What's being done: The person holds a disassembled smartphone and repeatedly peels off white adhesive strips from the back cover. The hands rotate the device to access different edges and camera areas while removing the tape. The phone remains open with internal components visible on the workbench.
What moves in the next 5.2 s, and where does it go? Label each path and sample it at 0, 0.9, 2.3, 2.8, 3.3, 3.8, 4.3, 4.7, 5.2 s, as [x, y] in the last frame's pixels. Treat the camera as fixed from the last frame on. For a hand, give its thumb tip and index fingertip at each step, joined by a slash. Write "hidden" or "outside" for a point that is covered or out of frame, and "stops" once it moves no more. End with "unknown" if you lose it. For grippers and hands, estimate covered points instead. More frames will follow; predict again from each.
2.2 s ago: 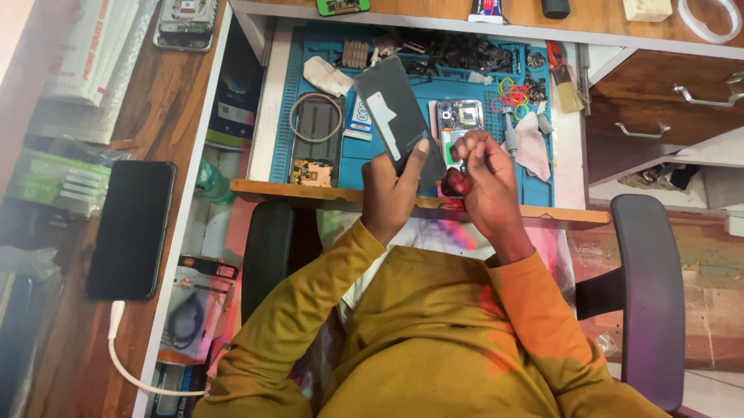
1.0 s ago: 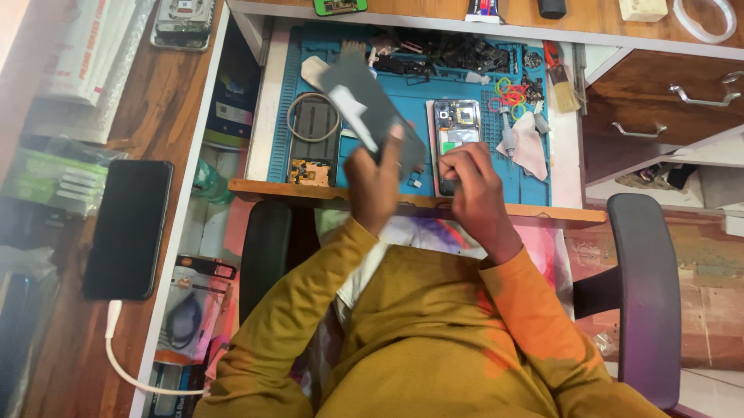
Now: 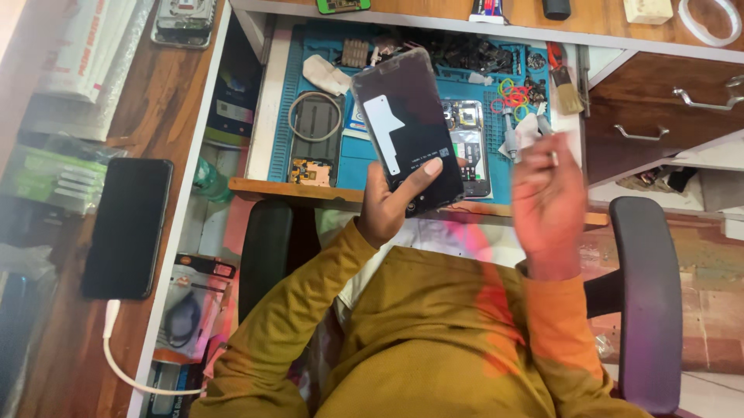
black phone back cover with white patch: [408, 131] [456, 161] [444, 185] [442, 186] [442, 189] [441, 187] [438, 192] stops
left hand: [434, 165]/[447, 152] [456, 193]/[449, 192] [449, 180]/[466, 163] [447, 181]/[461, 168] [448, 184]/[459, 169] [448, 183]/[461, 175] [447, 184]/[462, 177] [440, 184]/[462, 181] [448, 191]/[467, 174]
right hand: [572, 134]/[557, 119] [500, 124]/[494, 122] [486, 145]/[485, 135] [478, 149]/[481, 143] [481, 156]/[486, 148] [495, 149]/[499, 141] [526, 135]/[521, 130] [621, 127]/[597, 156] [492, 160]/[486, 155]

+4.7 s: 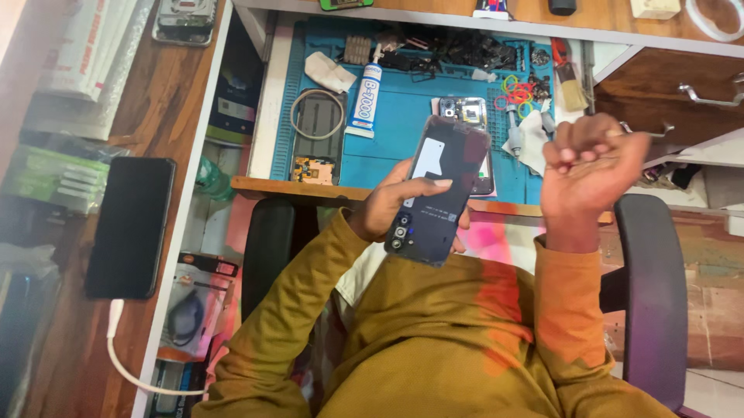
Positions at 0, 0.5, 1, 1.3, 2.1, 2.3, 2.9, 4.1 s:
black phone back cover with white patch: [438, 190] [442, 192] [441, 196] [441, 196] [435, 200] [435, 201] [433, 205] [393, 146]
left hand: [441, 182]/[463, 178] [449, 188]/[468, 172] [448, 191]/[468, 175] [446, 191]/[464, 185] [442, 193]/[459, 179] [441, 194]/[460, 180] [444, 194]/[455, 180] [432, 151]/[430, 157]
right hand: [625, 123]/[600, 152] [494, 157]/[488, 152] [488, 158]/[493, 145] [494, 162]/[493, 147] [486, 163]/[487, 153] [485, 166]/[486, 153] [489, 168]/[488, 155] [449, 178]/[450, 174]

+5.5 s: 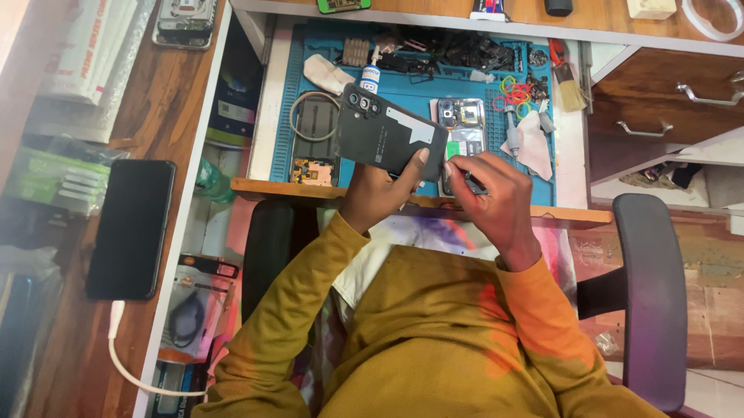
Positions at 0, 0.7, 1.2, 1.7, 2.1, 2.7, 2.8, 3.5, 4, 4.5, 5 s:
black phone back cover with white patch: [391, 135] [389, 134] [396, 138] [400, 144] [394, 141] [401, 147] [401, 145] [404, 151] [406, 154] [416, 156] [404, 149]
left hand: [425, 153]/[421, 161] [430, 154]/[421, 162] [431, 163]/[428, 149] [433, 165]/[429, 148] [431, 162]/[428, 146] [437, 166]/[433, 152] [435, 164]/[431, 151] [438, 168]/[434, 157] [438, 169]/[434, 155] [440, 177]/[435, 162] [439, 178]/[438, 159]
right hand: [451, 165]/[455, 161] [480, 142]/[462, 152] [448, 173]/[451, 166] [449, 171]/[450, 168] [452, 169]/[447, 169] [452, 169]/[448, 168] [452, 168]/[447, 167] [453, 170]/[449, 174] [454, 173]/[458, 174] [456, 178]/[461, 182] [469, 171]/[471, 172]

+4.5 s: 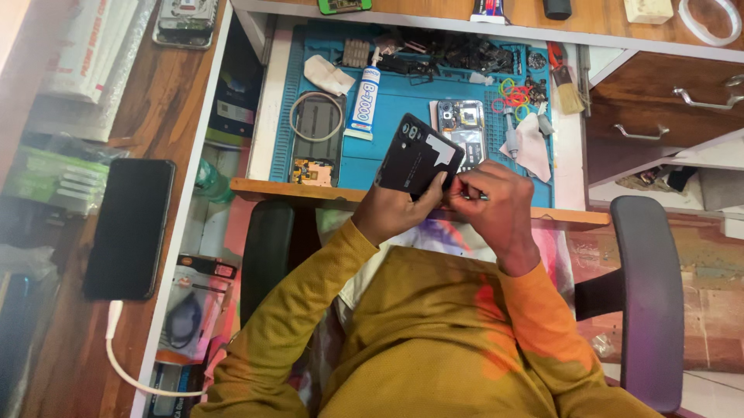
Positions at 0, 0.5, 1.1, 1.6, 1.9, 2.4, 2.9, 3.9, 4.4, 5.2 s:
black phone back cover with white patch: [420, 158] [408, 151] [411, 151] [392, 147] [399, 150] [394, 156] [399, 158] [414, 160] [414, 160] [405, 158]
left hand: [443, 179]/[439, 164] [442, 180]/[442, 161] [451, 181]/[447, 166] [430, 175]/[429, 174] [428, 175]/[425, 187] [434, 180]/[426, 187] [441, 180]/[443, 166] [447, 181]/[444, 166] [450, 192]/[449, 169] [442, 194]/[442, 166]
right hand: [459, 180]/[464, 185] [472, 173]/[473, 175] [531, 157]/[528, 171] [504, 156]/[496, 150] [669, 135]/[687, 124] [510, 162]/[497, 159] [468, 171]/[472, 159] [470, 178]/[476, 175] [503, 171]/[495, 174] [485, 170]/[477, 160]

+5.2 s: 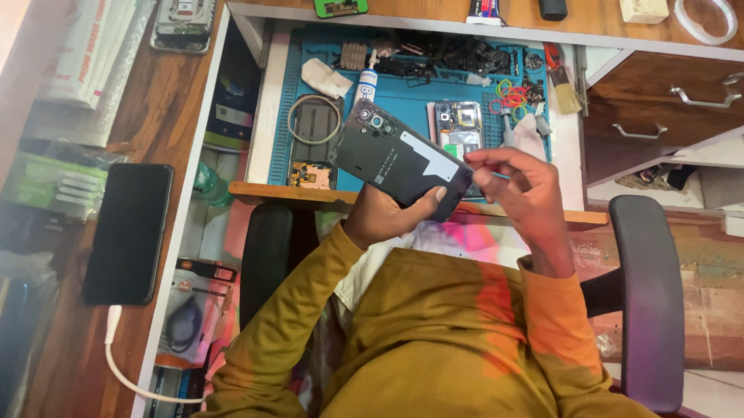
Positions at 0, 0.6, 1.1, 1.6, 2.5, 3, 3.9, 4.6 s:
black phone back cover with white patch: [401, 159] [411, 126] [422, 133] [403, 127] [418, 131] [419, 133] [410, 128] [416, 134]
left hand: [438, 194]/[438, 166] [429, 165]/[425, 167] [435, 169]/[427, 171] [420, 161]/[418, 162] [427, 168]/[422, 167] [428, 169]/[420, 165] [424, 162]/[418, 157] [424, 168]/[417, 166]
right hand: [482, 170]/[474, 160] [450, 192]/[453, 180] [455, 187]/[454, 180] [643, 134]/[652, 126] [443, 196]/[442, 192] [442, 196]/[443, 195] [442, 191]/[441, 182] [440, 195]/[444, 188]

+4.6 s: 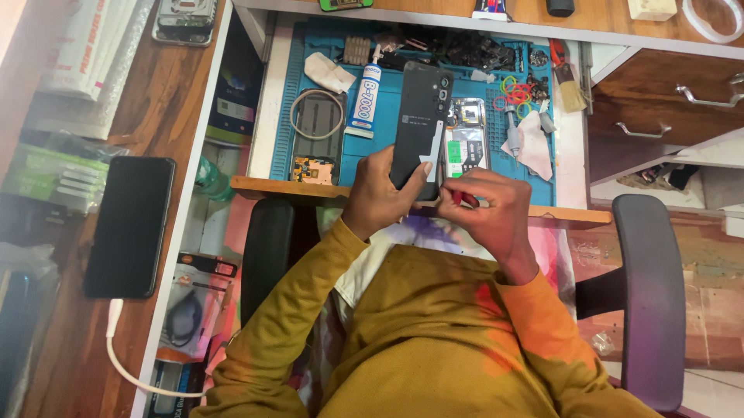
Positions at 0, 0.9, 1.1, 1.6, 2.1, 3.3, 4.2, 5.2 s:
black phone back cover with white patch: [421, 131] [425, 133] [420, 128] [430, 132] [431, 136] [427, 138] [432, 139] [443, 144]
left hand: [429, 165]/[421, 163] [435, 167]/[429, 165] [433, 163]/[429, 163] [442, 169]/[435, 160] [439, 171]/[436, 161] [438, 170]/[431, 170] [441, 174]/[435, 175] [443, 188]/[440, 186]
right hand: [444, 193]/[448, 186] [596, 149]/[582, 175] [536, 158]/[540, 141] [453, 192]/[455, 181] [452, 196]/[451, 190] [447, 197]/[448, 191] [449, 198]/[447, 190] [507, 160]/[506, 148]

